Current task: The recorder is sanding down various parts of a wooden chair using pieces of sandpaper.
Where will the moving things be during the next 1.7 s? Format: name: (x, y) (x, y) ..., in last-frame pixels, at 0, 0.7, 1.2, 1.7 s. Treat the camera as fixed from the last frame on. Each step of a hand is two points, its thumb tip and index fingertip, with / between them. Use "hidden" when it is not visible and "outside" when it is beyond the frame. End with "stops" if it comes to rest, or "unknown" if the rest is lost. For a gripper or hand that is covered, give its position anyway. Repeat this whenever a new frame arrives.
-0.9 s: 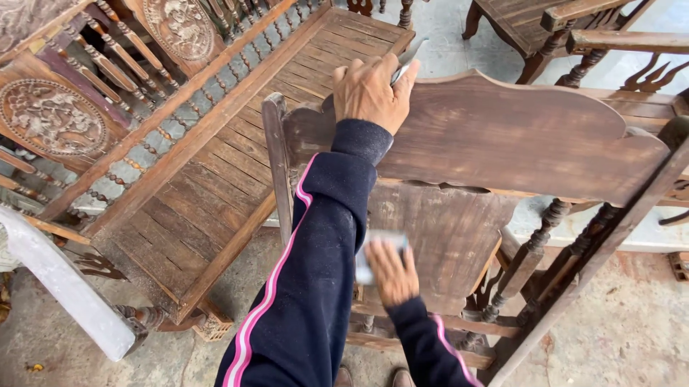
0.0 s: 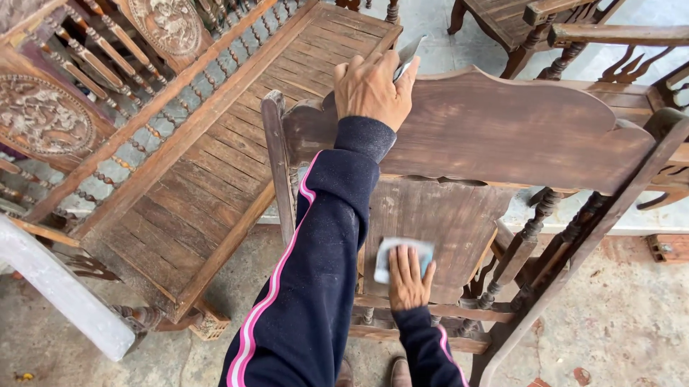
pale blue-grey sandpaper piece: (403, 258) (387, 208) (441, 211) (471, 225)
right hand: (400, 266)/(394, 243) (376, 241)/(368, 212) (433, 237)/(437, 207) (455, 252)/(466, 223)

